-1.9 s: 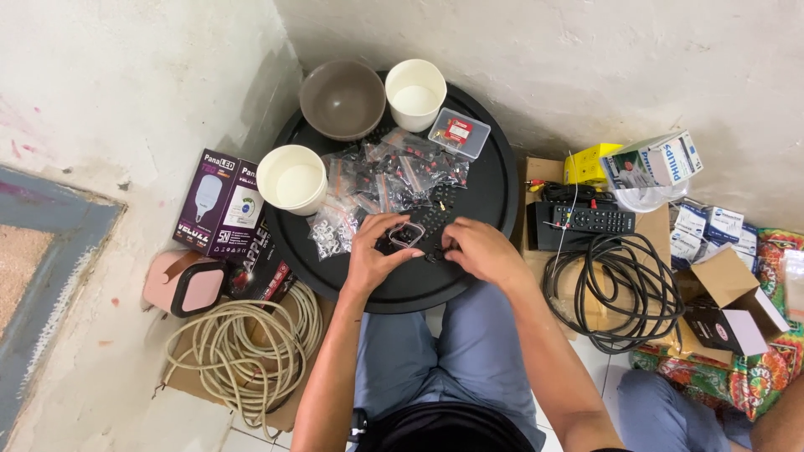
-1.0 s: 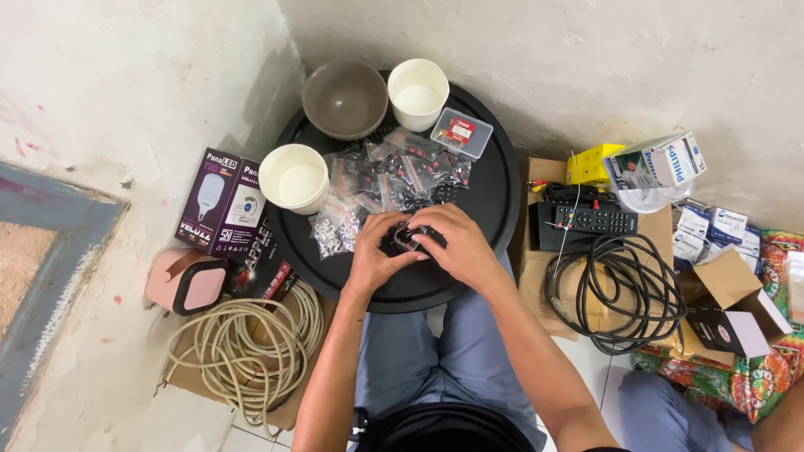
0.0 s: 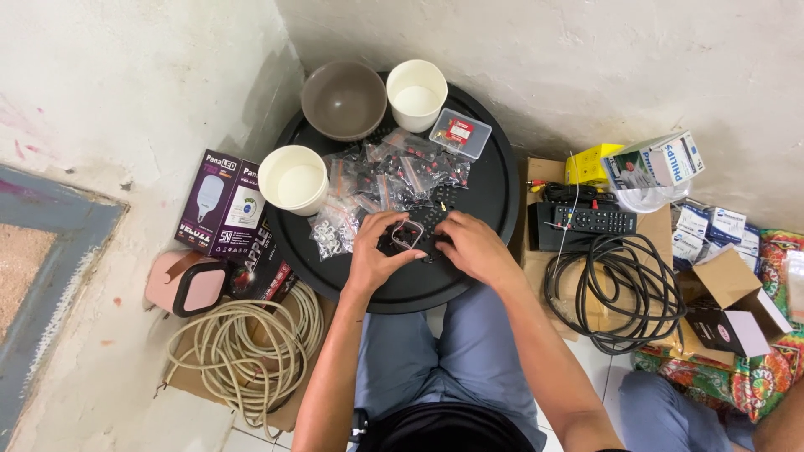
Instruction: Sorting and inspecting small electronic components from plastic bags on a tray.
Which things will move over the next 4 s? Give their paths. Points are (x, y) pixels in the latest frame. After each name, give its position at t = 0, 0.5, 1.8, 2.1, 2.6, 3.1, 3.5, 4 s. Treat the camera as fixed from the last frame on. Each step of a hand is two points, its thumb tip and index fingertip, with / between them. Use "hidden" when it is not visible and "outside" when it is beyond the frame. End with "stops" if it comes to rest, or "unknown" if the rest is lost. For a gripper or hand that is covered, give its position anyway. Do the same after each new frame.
small clear zip bag of dark components: (403, 236) (403, 237) (403, 236) (403, 238) (403, 239) (405, 243) (408, 242) (418, 247)
left hand: (425, 253)/(407, 214) (424, 254)/(407, 216) (423, 251)/(408, 214) (421, 249)/(407, 212) (405, 236)/(407, 207) (409, 239)/(407, 228) (402, 231)/(407, 228) (417, 246)/(414, 231)
right hand: (440, 249)/(440, 236) (411, 234)/(408, 217) (427, 238)/(421, 223) (413, 240)/(404, 225) (415, 241)/(408, 228) (412, 239)/(410, 237) (416, 240)/(413, 238) (422, 232)/(420, 239)

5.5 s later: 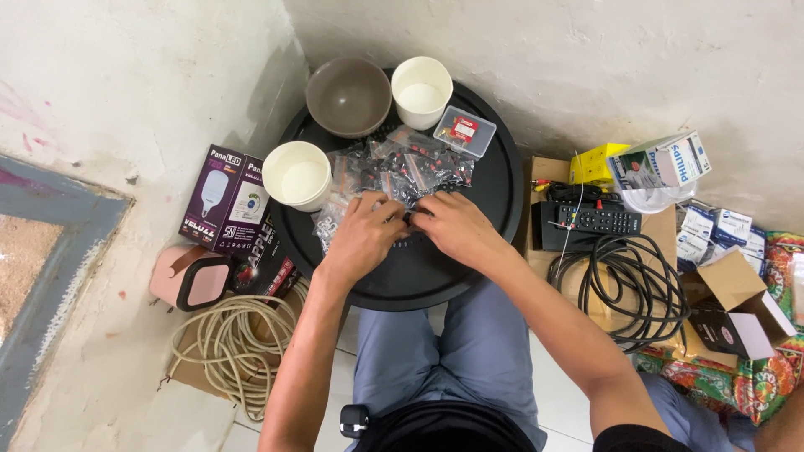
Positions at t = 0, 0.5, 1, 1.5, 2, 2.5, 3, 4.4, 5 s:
small clear zip bag of dark components: (407, 229) (404, 227) (409, 228) (410, 232) (411, 235) (414, 241) (414, 244) (408, 242) (411, 235)

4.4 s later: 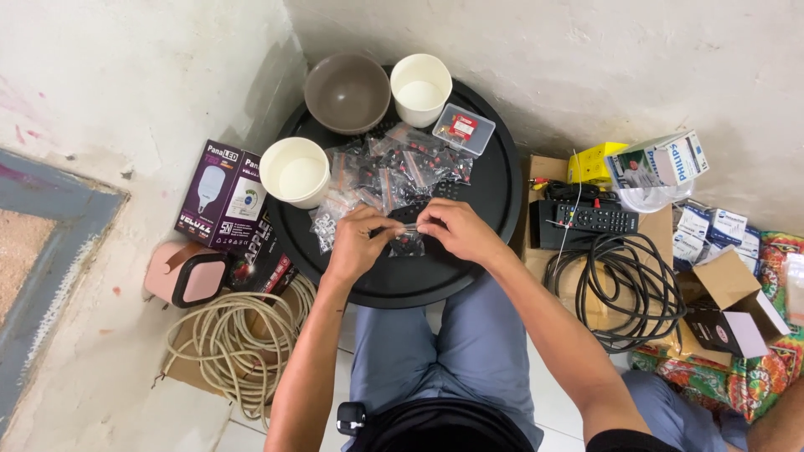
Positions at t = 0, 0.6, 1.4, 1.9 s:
small clear zip bag of dark components: (406, 241) (409, 235) (414, 233) (414, 226)
left hand: (399, 230)/(399, 228) (403, 227)/(401, 221) (407, 227)/(402, 224) (334, 205)/(336, 178)

